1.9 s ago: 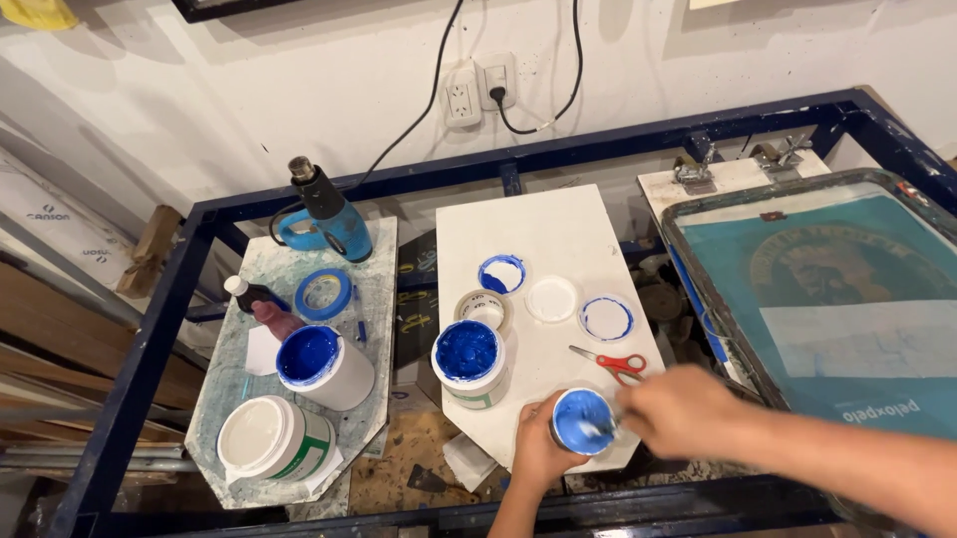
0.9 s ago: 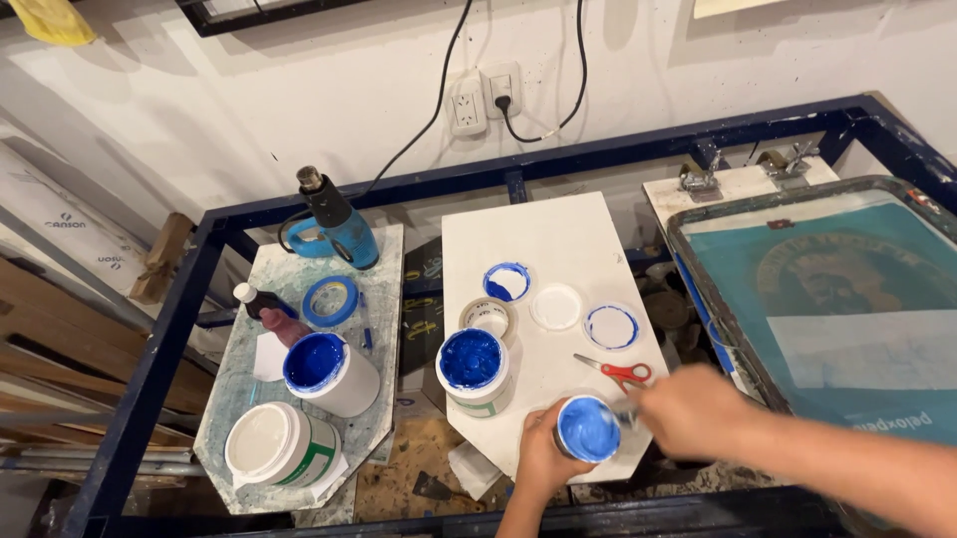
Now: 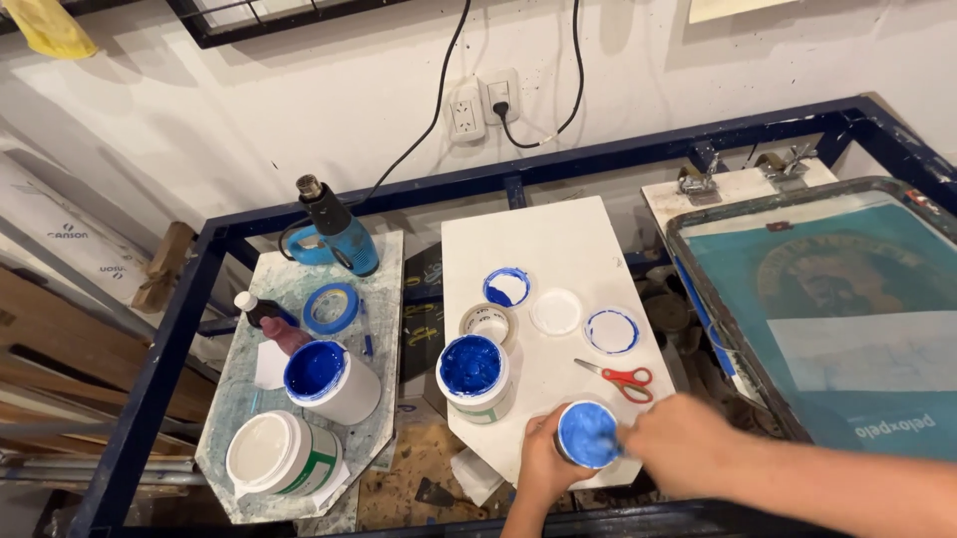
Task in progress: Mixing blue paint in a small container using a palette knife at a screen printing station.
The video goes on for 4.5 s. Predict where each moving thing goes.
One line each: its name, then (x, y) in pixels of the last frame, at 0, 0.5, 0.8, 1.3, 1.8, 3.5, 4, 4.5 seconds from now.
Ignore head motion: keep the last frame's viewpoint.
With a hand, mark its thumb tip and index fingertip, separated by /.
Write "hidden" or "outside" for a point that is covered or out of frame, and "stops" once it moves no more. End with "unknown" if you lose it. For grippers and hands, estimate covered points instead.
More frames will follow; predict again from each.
palette knife with dark handle: (616, 444) (620, 421) (619, 423) (619, 426) (642, 416) hidden hidden hidden
left hand: (598, 468)/(572, 404) (598, 469)/(577, 406) (596, 471)/(575, 405) (603, 464)/(585, 408) (595, 474)/(567, 405) outside outside outside
right hand: (666, 452)/(637, 442) (661, 428)/(638, 425) (660, 433)/(643, 435) (637, 433)/(635, 423) (709, 413)/(662, 407) unknown

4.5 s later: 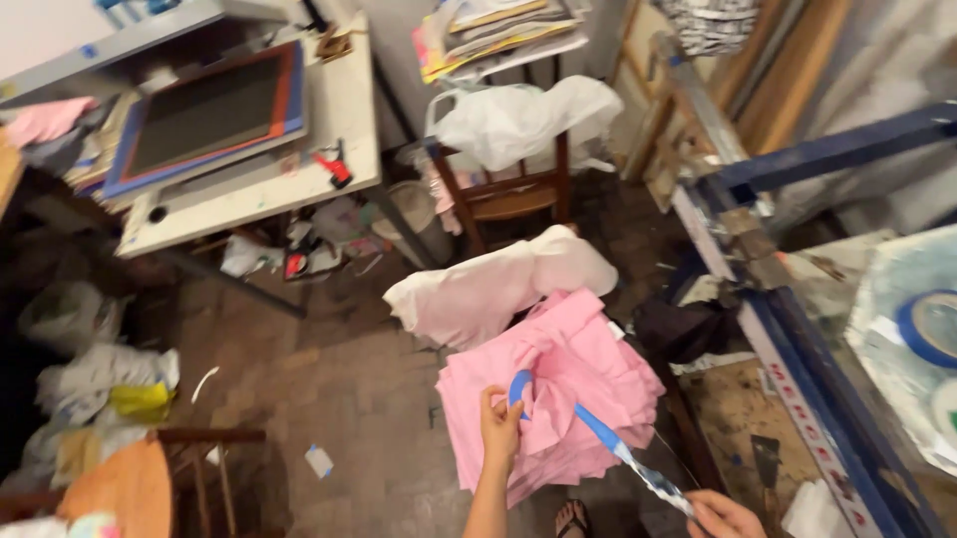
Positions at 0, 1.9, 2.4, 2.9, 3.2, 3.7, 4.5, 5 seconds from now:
palette knife with dark handle: hidden outside outside outside outside outside (566, 524) (564, 513)
left hand: (522, 401)/(507, 394) (827, 489)/outside outside outside outside outside outside outside

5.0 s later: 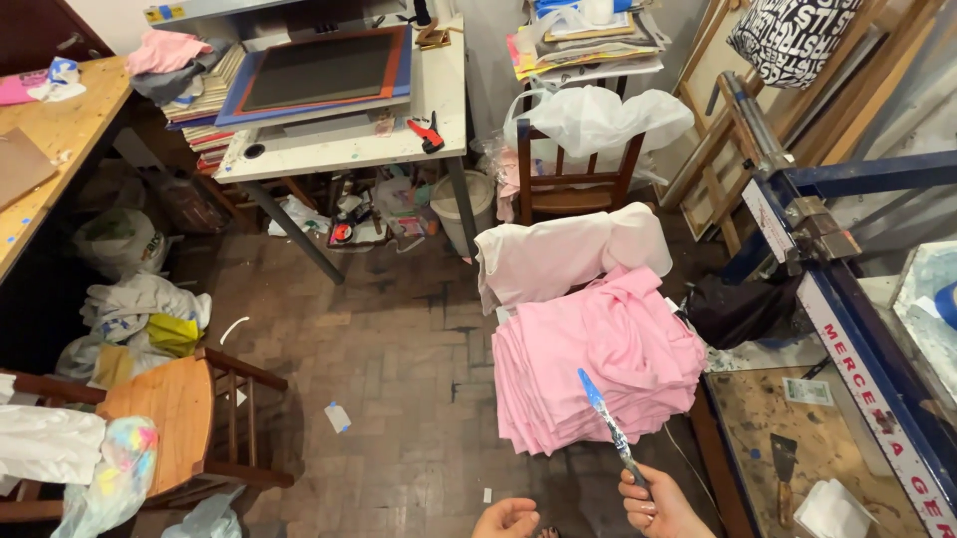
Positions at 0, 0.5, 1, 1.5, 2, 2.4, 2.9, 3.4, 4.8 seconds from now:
palette knife with dark handle: (618, 438) outside outside outside outside outside outside outside outside
left hand: (535, 512)/(535, 506) (660, 533)/(659, 522) outside outside outside outside outside outside outside
right hand: (628, 460)/(632, 477) outside outside outside outside outside outside outside outside

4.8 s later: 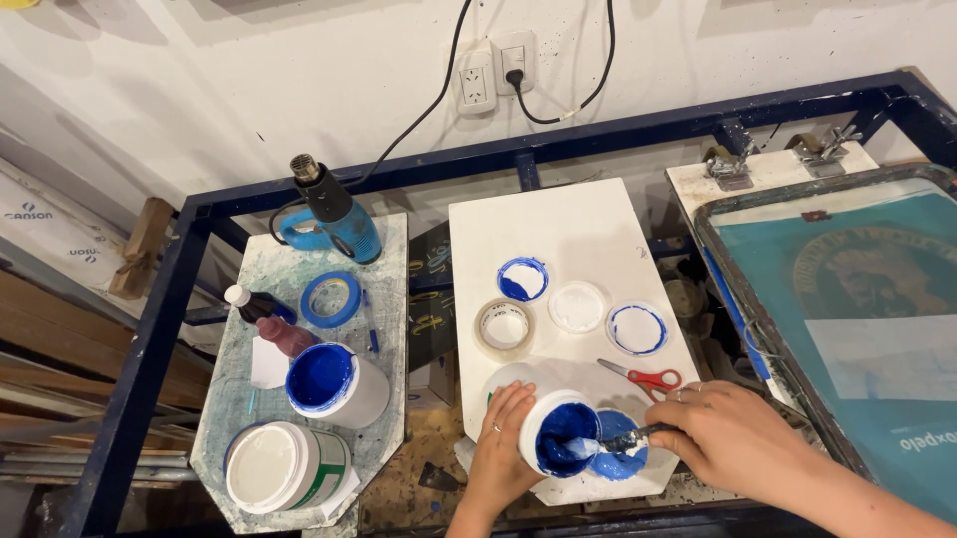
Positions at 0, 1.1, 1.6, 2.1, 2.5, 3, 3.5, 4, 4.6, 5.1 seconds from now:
palette knife with dark handle: (625, 442) (710, 435) (670, 441) (646, 414) (669, 462) (651, 443) (634, 441) (644, 432) (639, 453) (646, 460)
open green-labelled white jar of dark blue ink: (559, 433) (514, 388) (506, 378) stops
left hand: (569, 458)/(535, 398) (542, 426)/(487, 355) (569, 513)/(538, 451) (626, 485)/(603, 411) (636, 481)/(609, 411) stops
right hand: (648, 441)/(647, 430) (766, 447)/(750, 425) (733, 465)/(706, 448) (687, 418)/(673, 411) (690, 452)/(728, 463) (694, 453)/(675, 442) (684, 455)/(665, 447) (692, 440)/(668, 426) (689, 473)/(667, 465) (696, 463)/(677, 464)

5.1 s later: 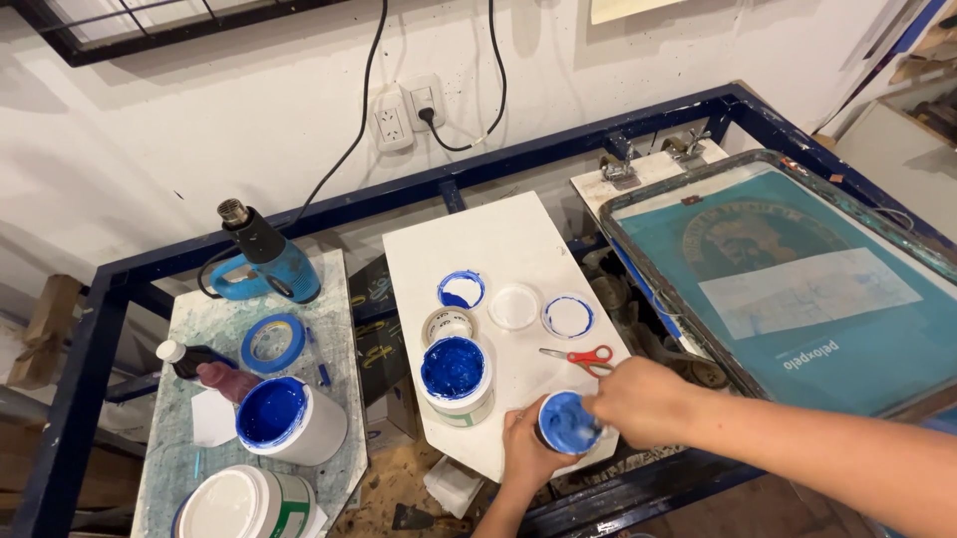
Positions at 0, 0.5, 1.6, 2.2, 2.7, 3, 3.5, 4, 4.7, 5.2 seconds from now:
palette knife with dark handle: (589, 421) (594, 423) (590, 397) (589, 427) (588, 435) (586, 428) (587, 431) (590, 435) (588, 425) (583, 424)
right hand: (630, 413)/(615, 418) (632, 410)/(620, 414) (631, 393)/(609, 386) (628, 429)/(606, 423) (630, 419)/(624, 422) (632, 417)/(616, 416) (632, 417)/(621, 420) (627, 422)/(617, 424) (616, 429)/(615, 426) (624, 422)/(614, 420)

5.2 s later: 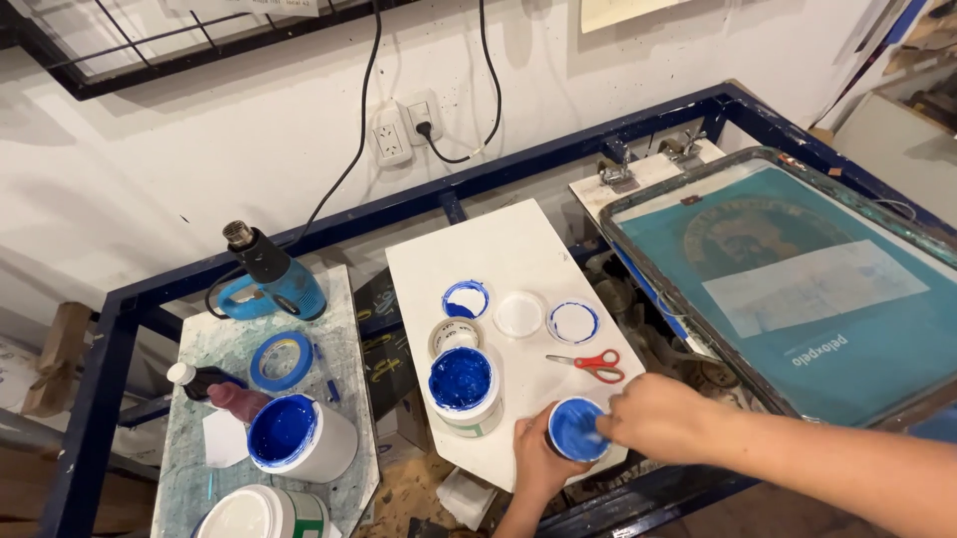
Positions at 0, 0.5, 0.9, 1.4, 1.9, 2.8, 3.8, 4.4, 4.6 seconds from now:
palette knife with dark handle: (592, 430) (595, 436) (595, 419) (623, 439) (614, 417) (604, 445) (600, 438) (609, 404) (603, 414)
right hand: (633, 427)/(623, 426) (640, 426)/(627, 430) (624, 418)/(623, 420) (643, 420)/(657, 430) (671, 419)/(635, 409) (649, 439)/(633, 438) (638, 426)/(638, 436) (646, 406)/(619, 395) (630, 412)/(614, 408)

